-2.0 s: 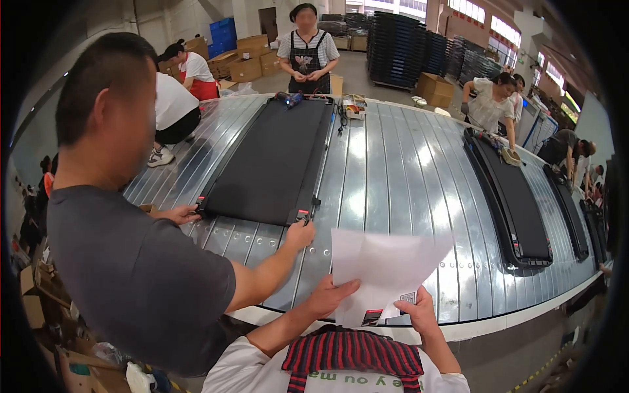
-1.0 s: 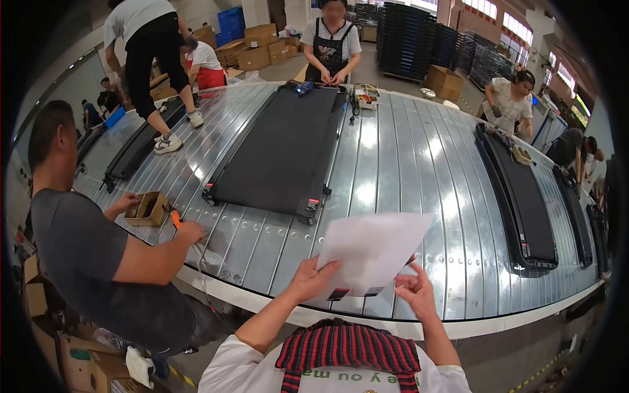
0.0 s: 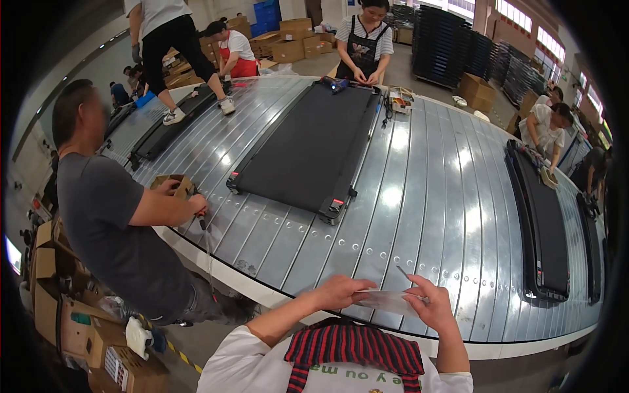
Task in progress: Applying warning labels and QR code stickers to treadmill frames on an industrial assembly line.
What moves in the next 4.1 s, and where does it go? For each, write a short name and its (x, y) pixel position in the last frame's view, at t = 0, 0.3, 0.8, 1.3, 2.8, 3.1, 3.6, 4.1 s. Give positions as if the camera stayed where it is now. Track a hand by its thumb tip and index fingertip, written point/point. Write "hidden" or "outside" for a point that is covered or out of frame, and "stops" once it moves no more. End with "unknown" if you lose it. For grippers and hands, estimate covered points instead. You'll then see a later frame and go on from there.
white sticker backing sheet: (385, 301) (377, 295) (372, 298) (367, 304) (369, 379) (384, 371) (444, 348) (443, 343)
red and black warning label: (402, 271) (396, 272) (384, 266) (370, 270) (371, 346) (402, 332) (469, 296) (468, 285)
left hand: (364, 296)/(374, 286) (361, 294)/(369, 282) (352, 295)/(359, 290) (347, 299)/(356, 293) (332, 380)/(346, 374) (354, 373)/(371, 366) (410, 351)/(429, 343) (410, 344)/(426, 337)
right hand: (408, 299)/(410, 278) (402, 297)/(401, 276) (395, 293)/(394, 271) (384, 296)/(380, 275) (387, 361)/(381, 349) (418, 347)/(413, 335) (478, 310)/(475, 301) (477, 300)/(473, 291)

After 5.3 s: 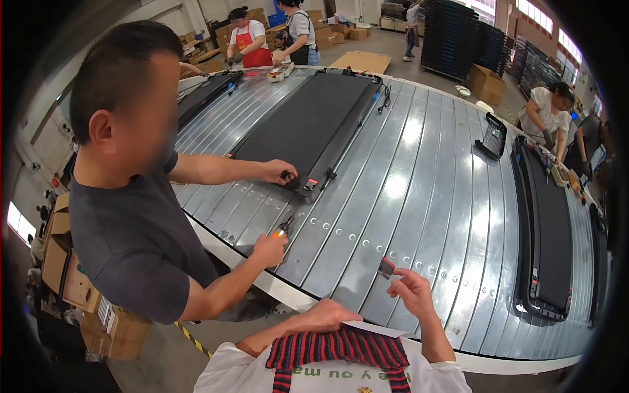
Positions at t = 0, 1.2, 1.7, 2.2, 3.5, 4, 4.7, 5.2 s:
white sticker backing sheet: (374, 329) (350, 338) (342, 371) (354, 381) (428, 345) (425, 351) (423, 351) (419, 349)
red and black warning label: (386, 267) (356, 287) (339, 323) (345, 328) (395, 309) (414, 307) (415, 319) (404, 316)
left hand: (341, 322)/(361, 319) (330, 336)/(340, 333) (314, 370)/(327, 366) (313, 379)/(329, 378) (416, 343)/(424, 335) (401, 351)/(413, 344) (389, 349)/(412, 343) (372, 347)/(399, 339)
right hand: (395, 282)/(394, 272) (366, 286)/(365, 287) (345, 319)/(347, 321) (351, 327)/(352, 330) (400, 311)/(398, 311) (420, 305)/(420, 311) (417, 317)/(424, 319) (409, 312)/(409, 316)

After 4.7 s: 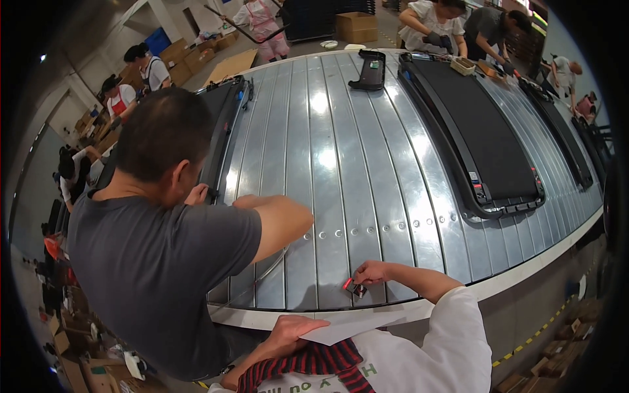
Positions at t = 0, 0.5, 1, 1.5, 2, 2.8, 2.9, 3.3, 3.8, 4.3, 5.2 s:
white sticker backing sheet: (349, 326) (345, 325) (330, 323) (314, 325) (288, 320) (198, 273) (194, 265) (193, 239) stops
red and black warning label: (354, 287) (338, 290) (332, 291) (323, 287) (324, 289) (237, 237) (222, 229) (211, 205) (214, 202) (215, 202) (209, 201)
left hand: (311, 337)/(327, 324) (297, 339)/(312, 325) (294, 337)/(305, 326) (288, 339)/(293, 328) (263, 329)/(266, 320) (188, 270)/(190, 269) (185, 261)/(187, 259) (191, 233)/(189, 232) (196, 229)/(193, 226) stops
right hand: (355, 284)/(363, 283) (341, 284)/(344, 287) (335, 286)/(339, 289) (329, 281)/(331, 285) (328, 284)/(331, 288) (238, 234)/(243, 235) (224, 225)/(228, 227) (213, 201)/(215, 203) stops

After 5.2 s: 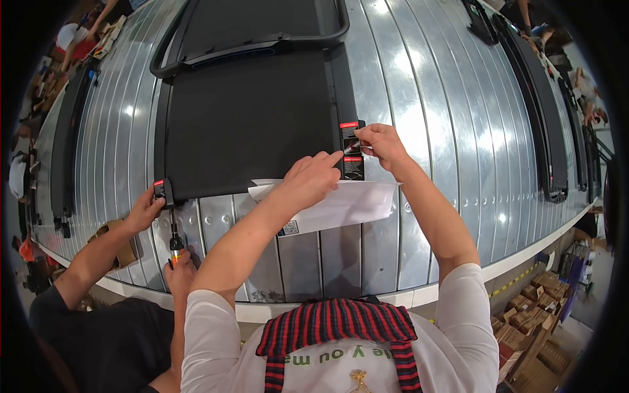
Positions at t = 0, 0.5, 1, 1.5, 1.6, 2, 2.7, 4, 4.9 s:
white sticker backing sheet: (336, 204) (336, 205) (336, 205) (332, 206) (332, 206) (333, 206) (332, 205) (330, 210) (308, 186)
left hand: (334, 188)/(326, 183) (333, 188)/(324, 183) (333, 188)/(326, 182) (333, 188)/(325, 183) (333, 188)/(325, 183) (334, 188)/(326, 183) (334, 185)/(329, 181) (332, 189)/(326, 181) (311, 156)/(316, 157)

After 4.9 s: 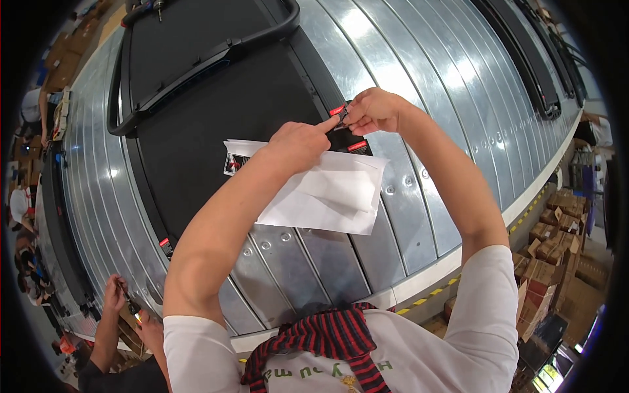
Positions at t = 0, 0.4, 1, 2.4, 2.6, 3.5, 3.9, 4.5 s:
white sticker backing sheet: (316, 191) (315, 190) (308, 208) (174, 328) (172, 351) (176, 373) (156, 336) (148, 306)
QR code sticker: hidden hidden hidden (254, 339) (249, 367) hidden hidden (178, 338)
left hand: (309, 158)/(314, 157) (311, 159)/(315, 156) (310, 185)/(308, 182) (217, 364)/(210, 329) (217, 380)/(212, 342) outside/(222, 364) (186, 334)/(184, 318) (177, 325)/(181, 316)
right hand: (347, 120)/(349, 113) (354, 128)/(357, 120) (348, 142)/(367, 117) (251, 365)/(249, 364) (255, 376)/(249, 370) (260, 375)/(257, 369) (191, 363)/(184, 365) (172, 344)/(168, 342)

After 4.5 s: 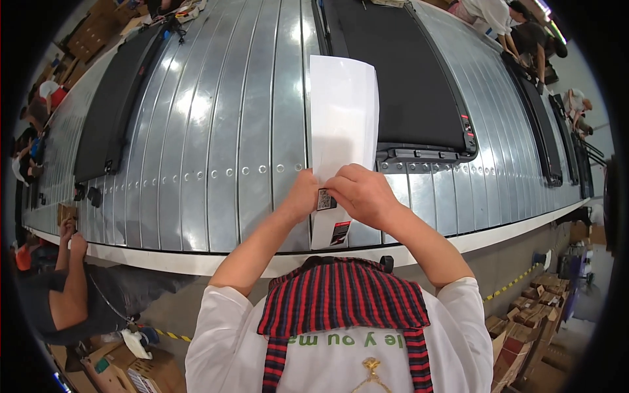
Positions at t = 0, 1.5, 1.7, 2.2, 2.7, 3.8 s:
white sticker backing sheet: (342, 138) (338, 157) (340, 159) (342, 158) (345, 162) (211, 152)
QR code sticker: (325, 199) (347, 116) (348, 116) (349, 116) (351, 114) hidden
left hand: (335, 184)/(338, 180) (324, 141)/(324, 140) (326, 140)/(327, 138) (324, 138)/(327, 136) (332, 136)/(332, 137) (217, 216)/(215, 206)
right hand: (335, 192)/(332, 187) (354, 114)/(356, 117) (355, 114)/(356, 118) (356, 113)/(357, 117) (358, 114)/(359, 118) (345, 114)/(352, 100)

